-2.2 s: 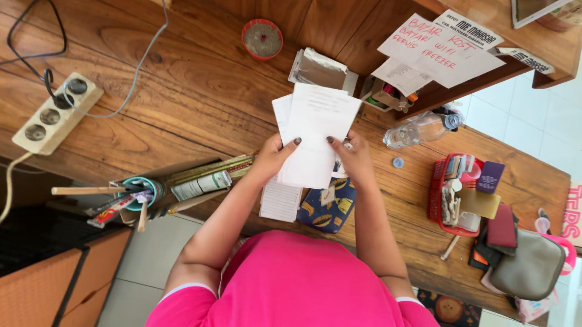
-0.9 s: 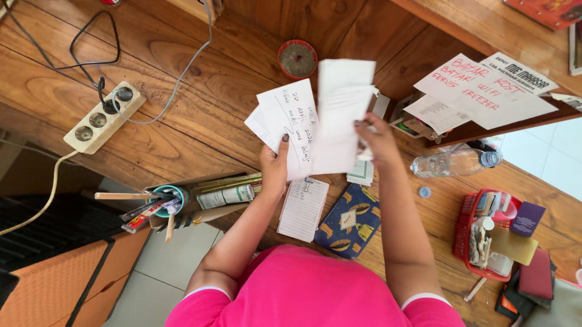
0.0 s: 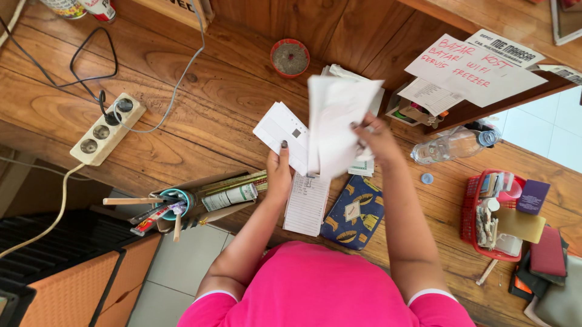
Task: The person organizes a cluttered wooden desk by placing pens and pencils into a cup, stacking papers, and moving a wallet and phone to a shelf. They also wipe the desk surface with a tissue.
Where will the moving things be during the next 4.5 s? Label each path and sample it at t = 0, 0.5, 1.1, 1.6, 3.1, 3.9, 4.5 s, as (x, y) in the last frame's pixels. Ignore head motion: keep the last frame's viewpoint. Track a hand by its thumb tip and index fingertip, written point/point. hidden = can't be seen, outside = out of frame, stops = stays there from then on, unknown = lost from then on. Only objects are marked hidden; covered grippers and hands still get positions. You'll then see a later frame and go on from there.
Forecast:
white paper receipts: (338, 123) (345, 92) stops
bundle of folded white notes: (283, 134) (258, 155) (269, 167) (278, 184) (211, 175) (220, 184) (220, 184)
green and white leaflet: (362, 166) (362, 166) (364, 142) (361, 171) (240, 180) stops
pink lined notepad: (306, 204) (306, 204) (306, 204) (306, 204) (306, 204) (312, 210) (303, 242)
crumpled white tissue: hidden hidden (372, 176) (377, 191) (262, 181) (361, 216) (352, 268)
left hand: (286, 147)/(293, 145) (253, 138)/(272, 130) (268, 167)/(282, 146) (283, 200)/(276, 179) (207, 263)/(208, 247) (302, 236)/(295, 220) (293, 240)/(292, 229)
right hand: (351, 130)/(349, 124) (356, 82)/(358, 72) (358, 157)/(393, 145) (361, 169)/(367, 167) (218, 185)/(218, 175) (321, 200)/(339, 182) (321, 248)/(321, 232)

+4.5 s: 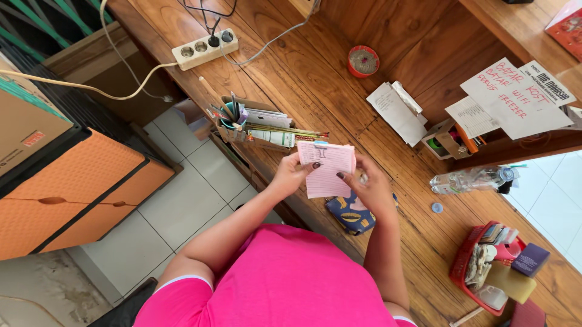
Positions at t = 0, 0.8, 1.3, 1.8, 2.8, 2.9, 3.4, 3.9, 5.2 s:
pink lined notepad: (326, 169) (265, 115) (251, 105) (243, 90) (232, 92) (206, 70) outside outside outside
cardboard organizer with pen cup: (256, 125) (256, 125) (256, 125) (248, 106) (218, 113) (194, 98) outside outside outside
crumpled white tissue: (360, 202) (320, 122) (303, 112) (297, 100) (313, 135) (313, 131) (258, 48) outside (200, 17)
left hand: (317, 168)/(320, 161) (238, 177)/(241, 167) (211, 157)/(204, 138) (220, 122)/(213, 80) (190, 131)/(176, 99) (169, 126)/(145, 95) (85, 2)/outside outside outside
right hand: (342, 174)/(347, 162) (286, 114)/(286, 117) (270, 105)/(270, 106) (265, 96)/(264, 94) (311, 113)/(314, 105) (310, 110)/(313, 101) (252, 25)/(250, 13) outside outside

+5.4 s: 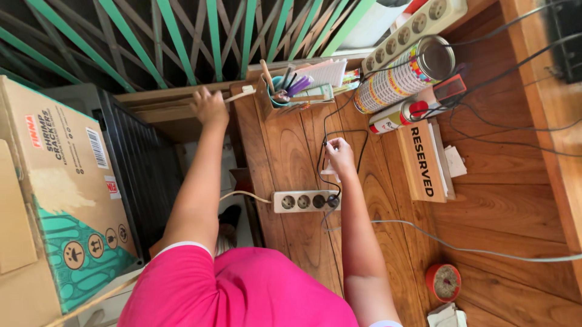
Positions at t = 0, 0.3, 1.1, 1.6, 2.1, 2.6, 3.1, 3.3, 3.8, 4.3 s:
pink lined notepad: (321, 74) (321, 74) (325, 79) (323, 76) (343, 63) (343, 63) (343, 63) (343, 63) (343, 63) hidden
cardboard organizer with pen cup: (296, 94) (296, 94) (299, 95) (299, 93) (326, 75) stops
blue pouch with yellow pattern: outside outside outside outside outside outside outside (416, 184) (381, 11) (359, 24)
crumpled white tissue: (329, 166) (329, 167) (329, 170) (332, 175) outside outside outside (450, 259) (461, 34) (431, 29)
left hand: (220, 101)/(221, 94) (222, 93)/(222, 95) (279, 115)/(264, 79) (284, 116)/(269, 75) (380, 222)/(382, 211) outside (355, 306)/(356, 278) (329, 257)/(329, 232) (292, 208)/(294, 191) (288, 188)/(293, 172)
right hand: (327, 142)/(329, 144) (327, 143)/(328, 144) (329, 146)/(330, 148) (333, 149)/(339, 148) outside outside outside (465, 239)/(474, 233) (424, 8)/outside (396, 16)/outside

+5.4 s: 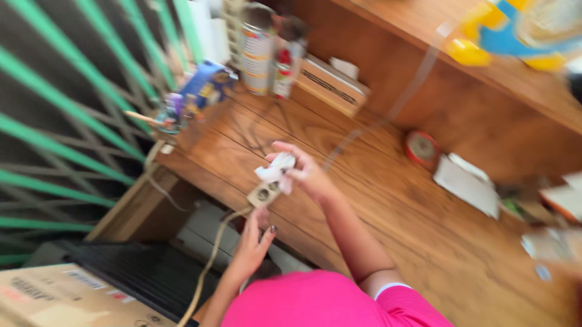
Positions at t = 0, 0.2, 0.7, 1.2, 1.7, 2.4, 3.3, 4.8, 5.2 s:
white paper receipts: (466, 186) (466, 186) (466, 186) (466, 186) (466, 186) (466, 186) (466, 186) (478, 187) (490, 172)
crumpled white tissue: (276, 169) (319, 229) outside outside outside outside outside (450, 258) (474, 272)
left hand: (274, 232)/(265, 210) (322, 239)/(323, 229) outside outside outside outside outside (462, 257)/(461, 255) (486, 254)/(478, 241)
right hand: (287, 176)/(277, 147) (341, 242)/(335, 214) outside outside outside outside outside (483, 203)/(494, 190) (514, 192)/(514, 191)

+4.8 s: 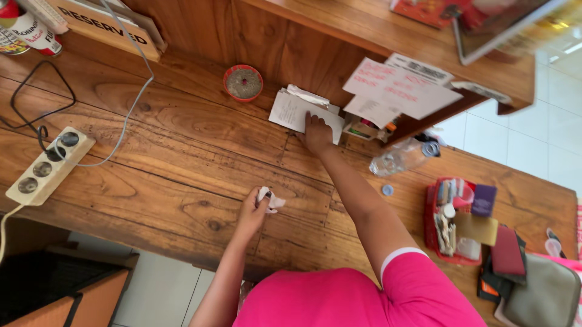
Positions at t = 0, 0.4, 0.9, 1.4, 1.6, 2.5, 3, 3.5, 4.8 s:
white paper receipts: (305, 116) (300, 95) (268, 147) (267, 143) (257, 154) (287, 117) (298, 124) (296, 128) (292, 130)
crumpled white tissue: (270, 200) (298, 204) (293, 199) stops
silver foil packet: hidden (294, 108) (292, 109) (295, 111) (294, 111) (298, 95) (298, 108) (297, 112) (297, 116)
left hand: (267, 199)/(268, 196) (297, 188)/(292, 175) (257, 158)/(252, 154) (267, 149)/(246, 146) (255, 162)/(235, 155) (300, 127)/(290, 125) (262, 130)/(257, 120) (267, 120)/(268, 113) (276, 174)/(274, 157)
right hand: (299, 134)/(309, 117) (313, 115)/(314, 113) (292, 136)/(295, 116) (293, 136)/(296, 117) (295, 133)/(296, 123) (309, 111)/(310, 108) (321, 137)/(322, 134) (323, 145)/(327, 140) (320, 136)/(321, 133)

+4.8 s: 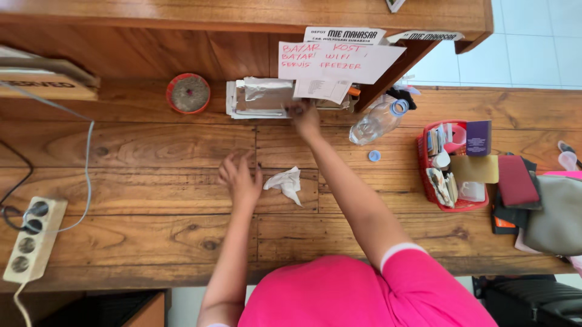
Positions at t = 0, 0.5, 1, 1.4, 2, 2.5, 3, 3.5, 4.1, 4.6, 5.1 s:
thin paper-wrapped straw: hidden hidden hidden (506, 176) (506, 176) (506, 176) (470, 183) (525, 266) (493, 248) (461, 223) (526, 237)
grey zip pouch: (555, 216) (555, 216) (555, 216) (555, 216) (555, 216) (555, 216) (555, 216) (555, 216) (492, 262) (462, 240) (527, 260)
pink and black face masks: hidden hidden (568, 249) (568, 249) (568, 249) (568, 249) (568, 249) (568, 249) (568, 249) (548, 225) outside
left hand: (257, 169)/(247, 154) (248, 220)/(237, 205) (352, 239)/(354, 218) (413, 253)/(412, 231) (451, 265)/(451, 244) (459, 275)/(459, 253) (466, 278)/(467, 258) (503, 265)/(517, 253) (490, 266)/(486, 250) (463, 251)/(471, 228) (558, 276)/(562, 243)
right hand: (291, 110)/(292, 105) (340, 198)/(336, 193) (509, 272)/(507, 262) outside outside outside (474, 199)/(476, 200) outside (528, 266)/(520, 253) (541, 227)/(559, 209) outside

